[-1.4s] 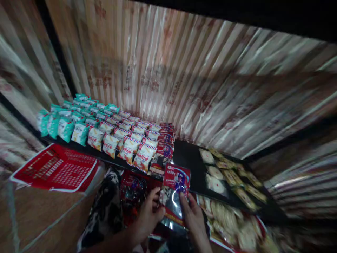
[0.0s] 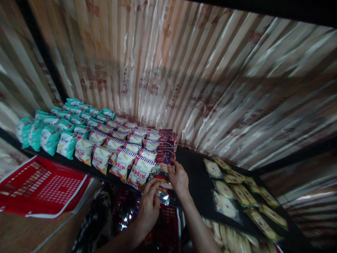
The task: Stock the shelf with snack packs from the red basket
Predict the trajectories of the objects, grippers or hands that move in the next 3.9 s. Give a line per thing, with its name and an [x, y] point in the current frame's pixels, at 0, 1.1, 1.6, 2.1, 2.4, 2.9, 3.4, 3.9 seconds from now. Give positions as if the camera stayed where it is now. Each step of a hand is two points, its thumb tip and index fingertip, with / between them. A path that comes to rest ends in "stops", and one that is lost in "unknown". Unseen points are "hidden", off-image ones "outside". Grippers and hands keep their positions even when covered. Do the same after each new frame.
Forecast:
red and purple foil snack pack: hidden hidden hidden [139, 220] [141, 222] [144, 219] [133, 234] [132, 234]
left hand: [155, 195]/[159, 183] [142, 208]/[151, 206] [138, 226]/[139, 227] [139, 224]/[138, 229] [138, 226]/[138, 228] [134, 221]/[136, 210] [127, 234]/[120, 223] [120, 238]/[116, 215]
right hand: [170, 165]/[170, 160] [173, 209]/[171, 202] unknown

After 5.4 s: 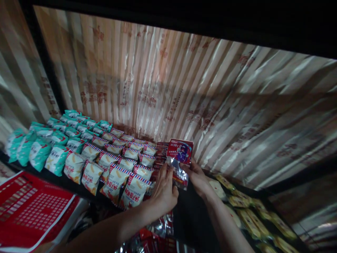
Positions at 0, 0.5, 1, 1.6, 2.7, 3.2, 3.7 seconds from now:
red and purple foil snack pack: [178, 163] [168, 149] [165, 149] [164, 150] stops
left hand: [174, 189]/[173, 168] [170, 164]/[168, 151] [169, 162]/[170, 156] [170, 164]/[169, 156] unknown

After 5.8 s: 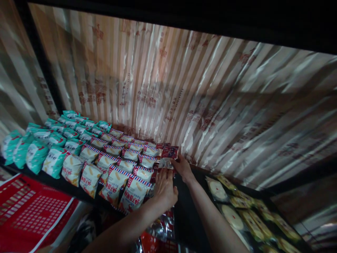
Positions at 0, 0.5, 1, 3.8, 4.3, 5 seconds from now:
red and purple foil snack pack: hidden hidden hidden outside outside [182, 218]
left hand: [175, 189]/[171, 170] [172, 181]/[169, 168] [173, 182]/[171, 171] unknown
right hand: [172, 159]/[172, 156] [169, 158]/[171, 151] [173, 161]/[172, 157] outside outside [192, 236]/[193, 212]

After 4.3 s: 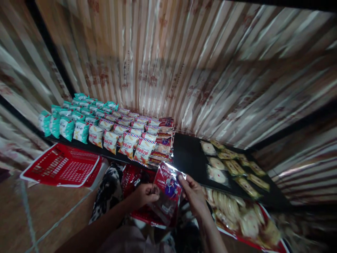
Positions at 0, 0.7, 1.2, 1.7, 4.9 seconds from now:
red and purple foil snack pack: [167, 191] [179, 155] [168, 131] [166, 132] [165, 133]
left hand: [160, 199]/[159, 197] [169, 165]/[168, 151] [170, 159]/[172, 145] [170, 154]/[169, 144] unknown
right hand: [179, 177]/[175, 177] [185, 159]/[187, 152] [172, 134]/[174, 128] [170, 135]/[170, 132] unknown

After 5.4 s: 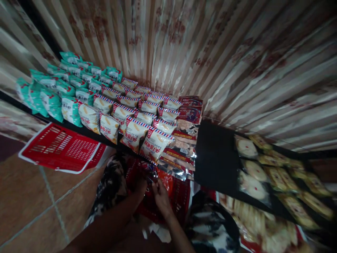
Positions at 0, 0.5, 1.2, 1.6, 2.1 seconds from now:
red and purple foil snack pack: [149, 176] [168, 216] [201, 211] [205, 160] [186, 140]
right hand: [153, 182]/[153, 185] [181, 212]/[181, 215] [213, 220]/[213, 194] [214, 156]/[222, 144] [194, 136]/[202, 123]

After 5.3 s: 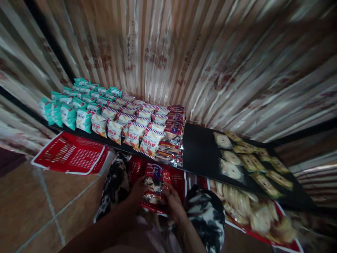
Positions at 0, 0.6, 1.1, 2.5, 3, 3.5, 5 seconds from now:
red and purple foil snack pack: [154, 184] [151, 188] [172, 167] [173, 140] [173, 142] [171, 140] [172, 139]
left hand: [150, 188]/[148, 179] [141, 200]/[142, 187] [161, 178]/[158, 160] [164, 158]/[169, 147] stops
right hand: [163, 186]/[163, 184] [157, 200]/[162, 204] [182, 171]/[183, 172] [179, 135]/[184, 128] [179, 135]/[179, 128] [167, 130]/[166, 129] [152, 206]/[147, 204]

